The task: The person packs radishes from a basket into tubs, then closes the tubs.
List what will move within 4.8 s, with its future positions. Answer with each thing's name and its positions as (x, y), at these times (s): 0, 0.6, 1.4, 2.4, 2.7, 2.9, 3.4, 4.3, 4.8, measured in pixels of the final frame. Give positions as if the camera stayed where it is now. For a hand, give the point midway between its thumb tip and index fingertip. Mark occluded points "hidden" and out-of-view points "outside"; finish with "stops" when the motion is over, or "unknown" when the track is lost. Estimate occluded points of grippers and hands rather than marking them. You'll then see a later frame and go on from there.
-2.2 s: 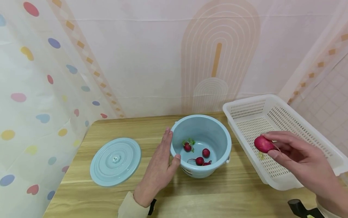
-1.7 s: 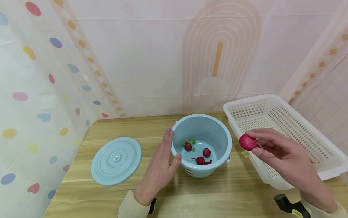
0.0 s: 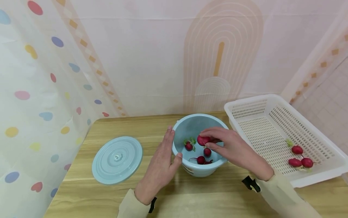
red radish: (203, 140) (187, 153) stops
red radish: (295, 162) (295, 162) (295, 162) (295, 162) (295, 162) (295, 162) (295, 162) (295, 162) (291, 169)
right hand: (195, 141) (194, 137) (224, 148) (281, 144) (287, 143) (289, 143) (285, 151) (277, 161) (274, 163)

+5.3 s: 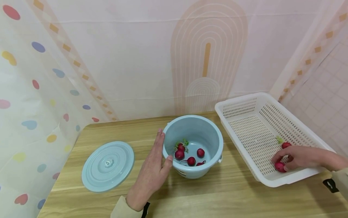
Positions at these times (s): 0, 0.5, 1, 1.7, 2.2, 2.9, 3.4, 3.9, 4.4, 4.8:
red radish: (281, 167) (277, 161) (273, 153) (270, 145) (265, 143) (255, 143) (248, 141) (235, 139) (213, 136) (202, 137)
right hand: (269, 165) (268, 160) (264, 151) (262, 145) (258, 143) (250, 145) (243, 145) (229, 142) (207, 139) (195, 138)

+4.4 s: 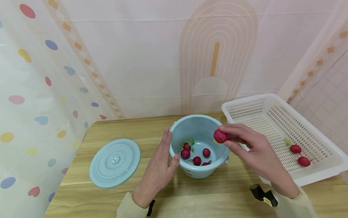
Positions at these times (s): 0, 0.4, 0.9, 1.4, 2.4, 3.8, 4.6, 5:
red radish: (221, 136) (209, 137) (203, 139) (205, 149) stops
right hand: (214, 139) (202, 138) (194, 139) (198, 139) (256, 147) (281, 144) (279, 144) (278, 145)

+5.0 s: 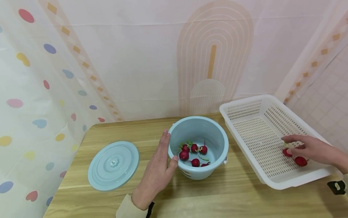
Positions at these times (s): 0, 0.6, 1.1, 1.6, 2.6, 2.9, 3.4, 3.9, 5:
red radish with green leaves: (287, 152) (286, 154) (286, 154) (284, 152) (277, 143) (274, 142) (267, 142) (256, 143) (217, 144)
right hand: (275, 145) (275, 148) (273, 152) (273, 151) (270, 144) (266, 142) (260, 144) (249, 146) (208, 147)

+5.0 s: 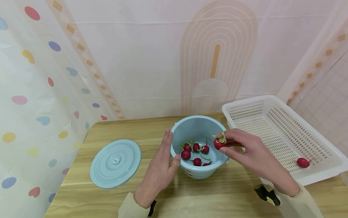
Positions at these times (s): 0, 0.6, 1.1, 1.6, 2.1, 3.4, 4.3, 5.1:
red radish with green leaves: (220, 144) (210, 142) (207, 144) (208, 156) stops
red radish with thin root: (303, 163) (303, 163) (303, 163) (303, 163) (303, 163) (303, 163) (303, 163) (286, 159)
right hand: (211, 146) (200, 143) (195, 143) (203, 144) (230, 146) (281, 148) (283, 154) (277, 156)

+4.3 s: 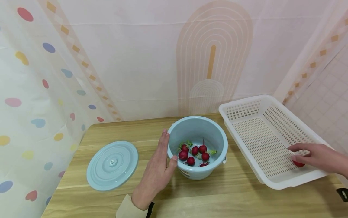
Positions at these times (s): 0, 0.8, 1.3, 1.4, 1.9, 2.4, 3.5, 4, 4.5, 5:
red radish with thin root: (299, 162) (283, 158) (282, 158) (282, 158) (282, 158) (283, 152) (279, 147) (272, 144) (258, 141) (236, 139)
right hand: (280, 153) (273, 155) (273, 153) (273, 154) (270, 156) (272, 151) (272, 148) (264, 144) (251, 142) (230, 143)

